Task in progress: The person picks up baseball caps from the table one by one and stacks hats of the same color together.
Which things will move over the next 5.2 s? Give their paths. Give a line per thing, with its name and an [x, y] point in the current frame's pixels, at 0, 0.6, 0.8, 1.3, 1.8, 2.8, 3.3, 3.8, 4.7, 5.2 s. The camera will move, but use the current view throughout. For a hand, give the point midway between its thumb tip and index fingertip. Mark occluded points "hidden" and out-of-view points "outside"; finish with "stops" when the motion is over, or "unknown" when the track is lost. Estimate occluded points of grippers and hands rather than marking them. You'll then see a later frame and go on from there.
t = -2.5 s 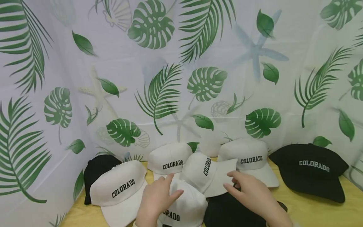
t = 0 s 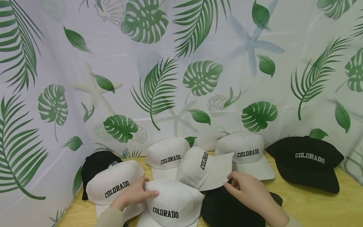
white Colorado baseball cap: [171, 206] [172, 204] [173, 205] [177, 197] [171, 206] [171, 207] [172, 205] [170, 203] [173, 207] [173, 207]
left hand: [162, 180] [173, 173] [178, 171] [177, 166] [173, 170] [162, 176] [161, 175] [158, 176] [156, 189] [175, 172]

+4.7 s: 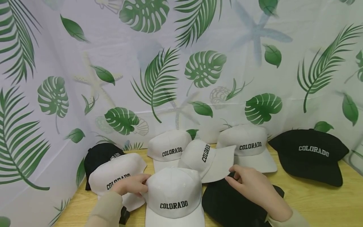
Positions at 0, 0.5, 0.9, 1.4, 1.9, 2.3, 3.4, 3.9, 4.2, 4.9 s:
white Colorado baseball cap: [174, 199] [174, 199] [174, 199] [175, 200] [175, 199] [174, 200] [173, 200] [173, 199] [172, 196] [170, 208]
white Colorado baseball cap: [206, 160] [206, 160] [206, 160] [206, 160] [206, 160] [206, 160] [206, 160] [213, 145] [216, 145] [193, 173]
left hand: [158, 182] [176, 165] [178, 164] [179, 164] [177, 165] [172, 166] [167, 167] [167, 165] [166, 162] [166, 154]
right hand: [228, 170] [228, 171] [229, 170] [229, 170] [230, 170] [228, 166] [230, 153] [238, 147] [242, 151] [223, 178]

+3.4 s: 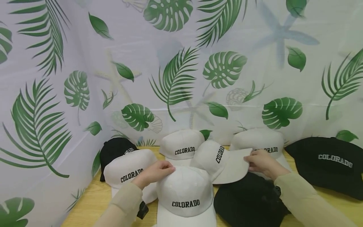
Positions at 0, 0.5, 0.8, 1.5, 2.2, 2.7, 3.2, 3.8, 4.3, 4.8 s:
white Colorado baseball cap: [186, 199] [186, 198] [185, 194] [183, 207] [177, 216] [177, 216] hidden hidden hidden hidden
white Colorado baseball cap: [220, 161] [228, 147] [232, 146] [207, 174] [200, 183] [199, 185] [190, 190] [186, 194] stops
left hand: [181, 165] [181, 163] [180, 161] [180, 152] [179, 155] [179, 157] [175, 157] [178, 157] [174, 154] [170, 163]
right hand: [245, 156] [254, 150] [259, 155] [238, 180] [234, 185] [235, 184] [225, 202] [217, 216] [213, 177] [207, 162]

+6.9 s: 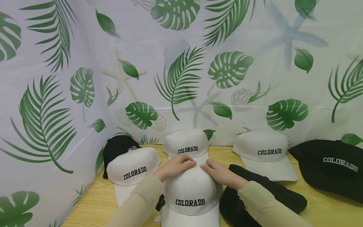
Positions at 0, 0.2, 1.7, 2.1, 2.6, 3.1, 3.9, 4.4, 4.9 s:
left hand: [198, 159] [200, 161] [186, 160] [184, 163] [151, 156] [123, 165] [122, 168] [128, 164] [128, 155]

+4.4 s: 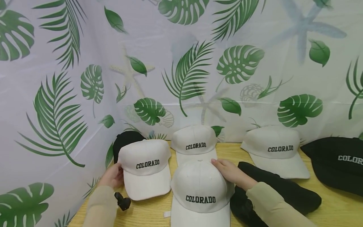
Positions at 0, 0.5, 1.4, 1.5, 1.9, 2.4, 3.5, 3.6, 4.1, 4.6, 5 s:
white Colorado baseball cap: [201, 194] [202, 192] [202, 192] [205, 193] [223, 199] hidden hidden hidden hidden hidden hidden
white Colorado baseball cap: [146, 168] [147, 165] [160, 160] [167, 164] [190, 183] [200, 189] [200, 193] [200, 193] [198, 192] [193, 191] [192, 192]
left hand: [137, 160] [136, 151] [147, 144] [153, 145] [174, 153] [181, 162] [187, 156] [187, 156] [187, 155] [181, 155] [181, 153]
right hand: [214, 158] [216, 155] [221, 152] [221, 153] [223, 149] [222, 153] [219, 156] [218, 157] [217, 155] [212, 154] [201, 169]

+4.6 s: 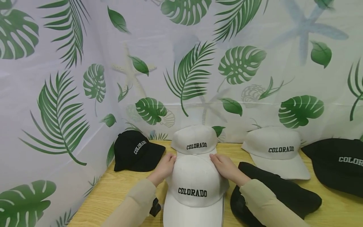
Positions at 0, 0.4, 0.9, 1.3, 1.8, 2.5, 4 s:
left hand: [182, 154] [182, 153] [192, 165] [193, 166] [199, 173] [199, 173] [192, 172]
right hand: [213, 154] [202, 169] [202, 169] [202, 169] [201, 173] [205, 174] [287, 166]

